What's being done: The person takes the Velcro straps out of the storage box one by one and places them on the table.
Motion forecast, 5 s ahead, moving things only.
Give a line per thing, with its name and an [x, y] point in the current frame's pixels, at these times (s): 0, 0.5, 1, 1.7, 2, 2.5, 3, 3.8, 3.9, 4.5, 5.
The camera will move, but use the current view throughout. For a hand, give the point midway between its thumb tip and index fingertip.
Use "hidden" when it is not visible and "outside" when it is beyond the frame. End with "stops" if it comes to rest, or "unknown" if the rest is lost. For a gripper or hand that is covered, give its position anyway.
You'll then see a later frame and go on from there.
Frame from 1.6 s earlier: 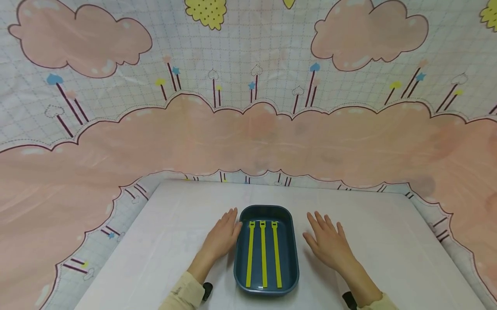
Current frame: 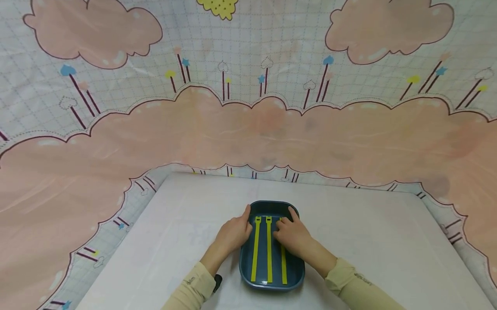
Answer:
yellow Velcro strap: [283, 252] [285, 251] [286, 251] [284, 244] [285, 229] [297, 213] [311, 222] [313, 244] stops
right hand: [273, 239] [275, 241] [278, 241] [279, 232] [281, 223] [293, 213] [307, 220] [311, 243] [311, 244] [311, 247] [313, 248]

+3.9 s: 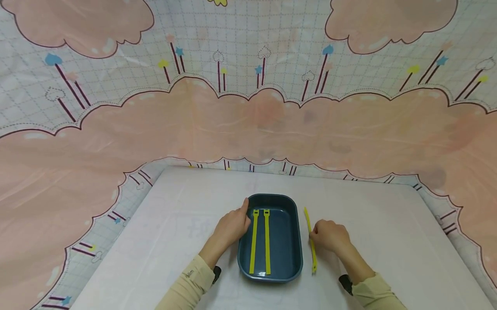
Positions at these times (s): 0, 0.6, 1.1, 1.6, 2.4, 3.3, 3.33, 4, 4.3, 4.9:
yellow Velcro strap: [267, 242] [267, 242] [267, 242] [267, 242] [267, 242] [267, 241] [267, 241] [279, 246] [279, 245] [281, 234]
right hand: [309, 238] [308, 240] [311, 241] [310, 240] [302, 221] [261, 230] [261, 230] [265, 237] [267, 238] [276, 223]

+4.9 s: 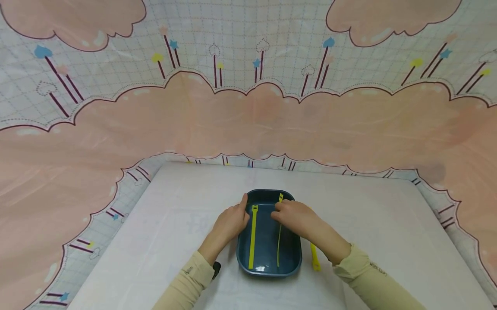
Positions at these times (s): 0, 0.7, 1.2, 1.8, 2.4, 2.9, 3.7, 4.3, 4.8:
yellow Velcro strap: [280, 231] [301, 198] [318, 199] [326, 234] [326, 236] [325, 238] [312, 229] stops
right hand: [274, 220] [299, 198] [316, 204] [322, 232] [322, 237] [322, 238] [285, 203] [259, 221] [252, 233]

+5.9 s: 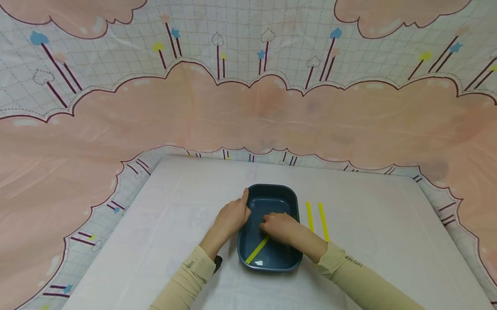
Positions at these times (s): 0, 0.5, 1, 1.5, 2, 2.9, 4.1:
yellow Velcro strap: [269, 237] [271, 239] [280, 217] [297, 207] [311, 199] hidden [342, 235]
right hand: [260, 232] [263, 234] [273, 213] [293, 205] [307, 200] unknown

